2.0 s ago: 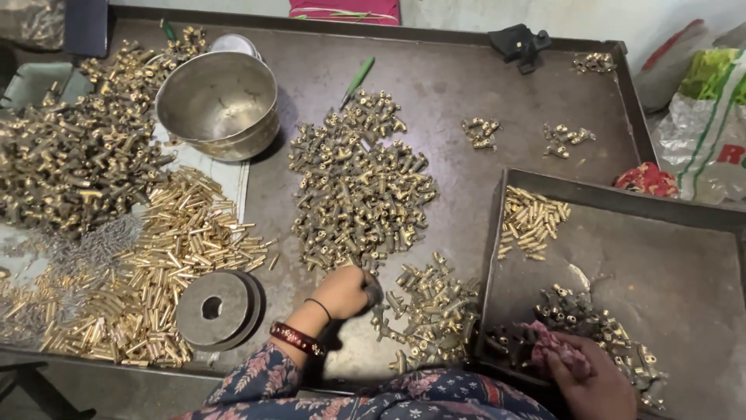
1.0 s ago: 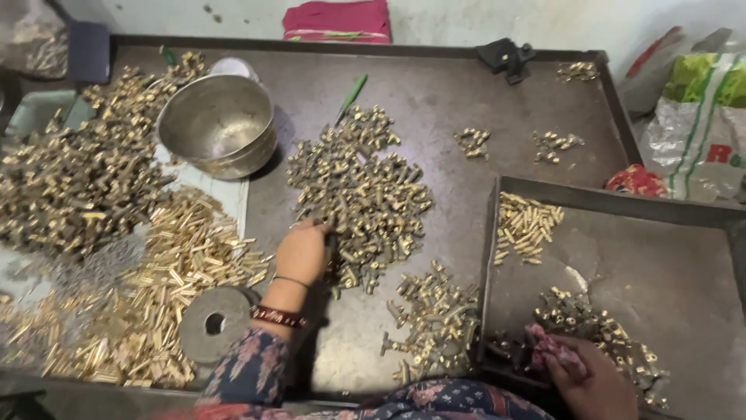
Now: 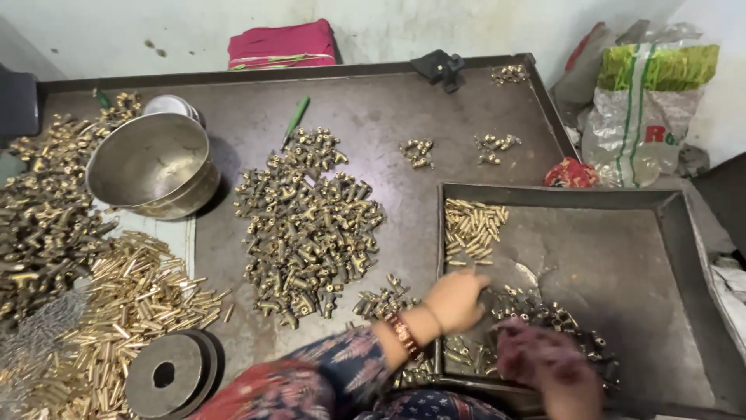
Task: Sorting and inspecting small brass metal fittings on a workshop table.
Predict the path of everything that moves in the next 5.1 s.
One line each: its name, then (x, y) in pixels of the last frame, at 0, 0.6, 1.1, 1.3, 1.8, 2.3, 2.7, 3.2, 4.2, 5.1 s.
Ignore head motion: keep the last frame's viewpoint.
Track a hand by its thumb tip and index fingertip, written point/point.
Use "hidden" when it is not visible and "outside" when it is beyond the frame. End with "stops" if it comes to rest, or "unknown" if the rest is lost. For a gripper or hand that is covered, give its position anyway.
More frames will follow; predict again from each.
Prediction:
pink cloth rag: (534, 352) (482, 371) (523, 351) (516, 353) (518, 350) (513, 348) (510, 346) (512, 350) (500, 361) (526, 345)
small dark magnet block: (484, 299) (438, 378) (348, 350) (354, 358) (338, 341) (312, 297) (342, 238) (373, 274) (449, 361) (392, 281)
left hand: (478, 298)/(485, 291) (442, 371)/(451, 369) (343, 353)/(357, 332) (351, 365)/(350, 349) (333, 351)/(329, 335) (307, 304)/(303, 279) (329, 228)/(324, 229) (479, 266)/(477, 266) (441, 361)/(455, 347) (391, 283)/(388, 279)
right hand: (525, 349)/(515, 333) (476, 387)/(470, 373) (523, 344)/(536, 332) (516, 351)/(530, 337) (517, 347)/(533, 331) (513, 348)/(529, 330) (508, 346)/(517, 330) (510, 349)/(519, 330) (495, 362)/(490, 347) (519, 346)/(531, 329)

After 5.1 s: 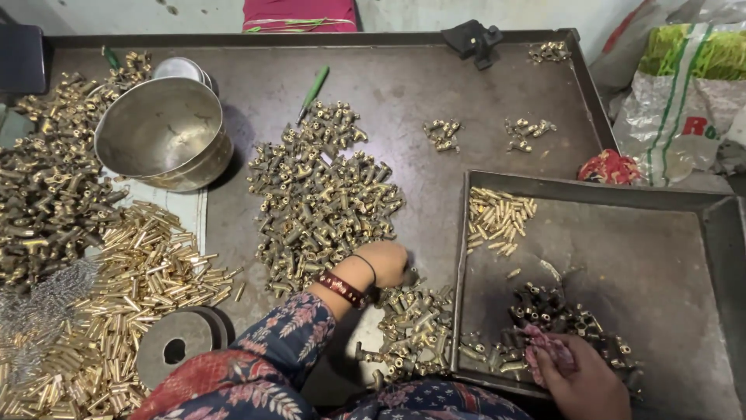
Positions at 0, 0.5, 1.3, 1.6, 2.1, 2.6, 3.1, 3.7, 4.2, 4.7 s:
pink cloth rag: (547, 352) (547, 347) (546, 356) (546, 356) (495, 373) (548, 354) (542, 355) (541, 355) stops
small dark magnet block: (408, 275) (332, 202) (464, 266) (515, 291) (455, 367) (422, 318) (414, 244) (422, 262) (420, 254) (399, 211)
left hand: (407, 278)/(404, 272) (322, 205)/(328, 195) (488, 262)/(482, 255) (508, 304)/(509, 282) (465, 369)/(473, 365) (431, 318)/(438, 307) (412, 245)/(408, 243) (418, 256)/(413, 253) (413, 248)/(410, 239) (388, 201)/(390, 197)
right hand: (539, 352)/(553, 335) (538, 350)/(551, 334) (539, 354)/(552, 341) (539, 352)/(554, 337) (495, 384)/(488, 360) (553, 353)/(550, 340) (538, 355)/(545, 340) (536, 356)/(551, 339) (536, 354)/(553, 338) (531, 354)/(546, 338)

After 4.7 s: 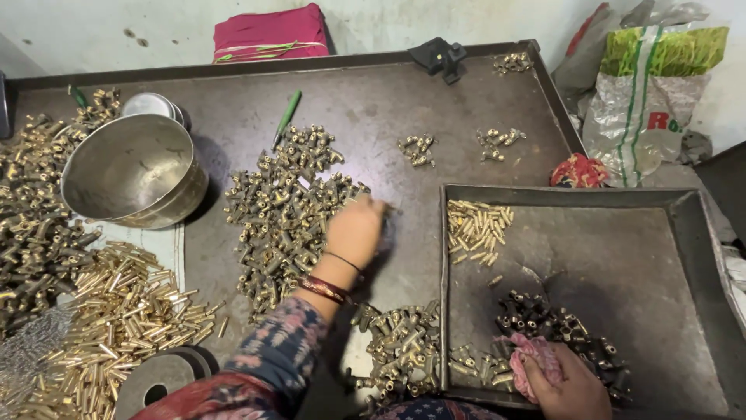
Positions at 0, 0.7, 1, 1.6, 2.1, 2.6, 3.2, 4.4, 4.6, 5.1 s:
pink cloth rag: (533, 362) (540, 365) (560, 370) (510, 385) (493, 367) (528, 363) (539, 360) (527, 361) stops
small dark magnet block: (386, 228) (468, 285) (511, 315) (460, 380) (459, 368) (429, 323) (403, 327) (368, 301) (348, 262) (426, 270)
left hand: (375, 219)/(377, 214) (512, 281)/(507, 284) (504, 325)/(513, 313) (469, 392)/(478, 377) (471, 359)/(478, 363) (428, 329)/(441, 315) (401, 328)/(416, 313) (369, 317)/(361, 308) (350, 260)/(346, 251) (428, 245)/(433, 240)
right hand: (528, 362)/(542, 344) (535, 364)/(548, 345) (556, 360)/(566, 341) (517, 390)/(525, 389) (499, 382)/(492, 357) (533, 349)/(527, 338) (551, 344)/(550, 337) (523, 360)/(536, 346) (523, 360)/(536, 346) (519, 357)/(533, 340)

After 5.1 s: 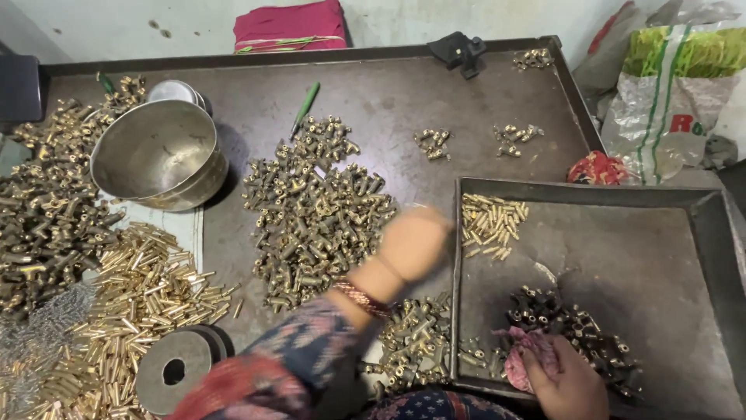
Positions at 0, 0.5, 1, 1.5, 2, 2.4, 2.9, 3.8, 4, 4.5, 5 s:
pink cloth rag: (529, 355) (526, 360) (478, 357) (537, 363) (529, 360) (529, 362) (533, 361) (524, 360) (523, 359) (531, 367) (500, 355)
small dark magnet block: (434, 263) (503, 273) (450, 359) (405, 315) (362, 328) (370, 302) (372, 312) (311, 256) (455, 284) (461, 315) (467, 347)
left hand: (438, 238)/(442, 233) (496, 277)/(488, 268) (466, 354)/(477, 352) (406, 314)/(413, 299) (366, 329)/(358, 329) (366, 305)/(370, 302) (370, 323)/(362, 319) (313, 256)/(303, 252) (444, 287)/(453, 277) (493, 267)/(486, 266) (477, 351)/(486, 352)
right hand: (524, 353)/(538, 337) (525, 354)/(539, 338) (494, 374)/(491, 347) (544, 357)/(541, 347) (531, 360)/(546, 344) (529, 362)/(542, 348) (530, 361)/(546, 344) (523, 361)/(533, 343) (522, 358)/(535, 340) (525, 363)/(537, 346) (506, 375)/(510, 347)

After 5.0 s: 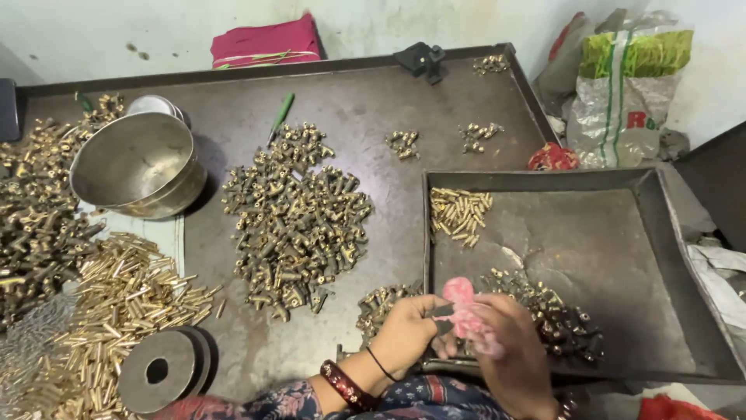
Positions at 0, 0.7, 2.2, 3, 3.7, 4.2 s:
pink cloth rag: (469, 316) (515, 332) (507, 331) (506, 329) (458, 335) (526, 334)
small dark magnet block: (442, 316) (365, 280) (291, 219) (360, 272) (439, 334) (361, 330)
left hand: (451, 319)/(459, 319) (359, 286)/(370, 268) (279, 219)/(279, 209) (474, 242)/(473, 240) (443, 345)/(459, 326) (354, 335)/(369, 315)
right hand: (476, 335)/(477, 307) (519, 326)/(516, 315) (505, 328)/(513, 313) (507, 327)/(516, 310) (468, 353)/(465, 325) (527, 329)/(529, 315)

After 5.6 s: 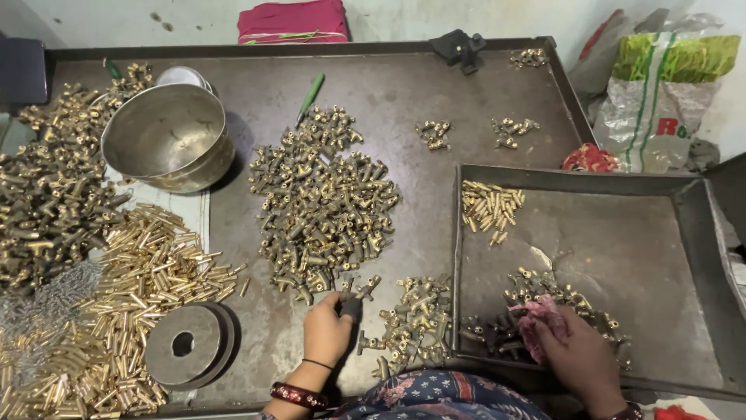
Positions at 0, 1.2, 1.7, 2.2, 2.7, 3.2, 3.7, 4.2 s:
pink cloth rag: (539, 324) (542, 328) (542, 327) (541, 326) (537, 323) (554, 314) (475, 352) (536, 321)
small dark magnet block: (350, 308) (380, 289) (317, 214) (475, 223) (488, 255) (502, 291) (439, 354) (339, 326)
left hand: (347, 314)/(349, 297) (378, 289)/(373, 275) (316, 218)/(317, 206) (466, 233)/(469, 220) (503, 240)/(499, 242) (495, 291)/(514, 280) (453, 355)/(457, 352) (334, 328)/(344, 312)
right hand: (536, 323)/(549, 309) (537, 322)/(546, 310) (539, 326)/(552, 306) (533, 316)/(527, 315) (533, 318)/(545, 303) (567, 312)/(568, 305) (475, 365)/(469, 342) (540, 322)/(537, 315)

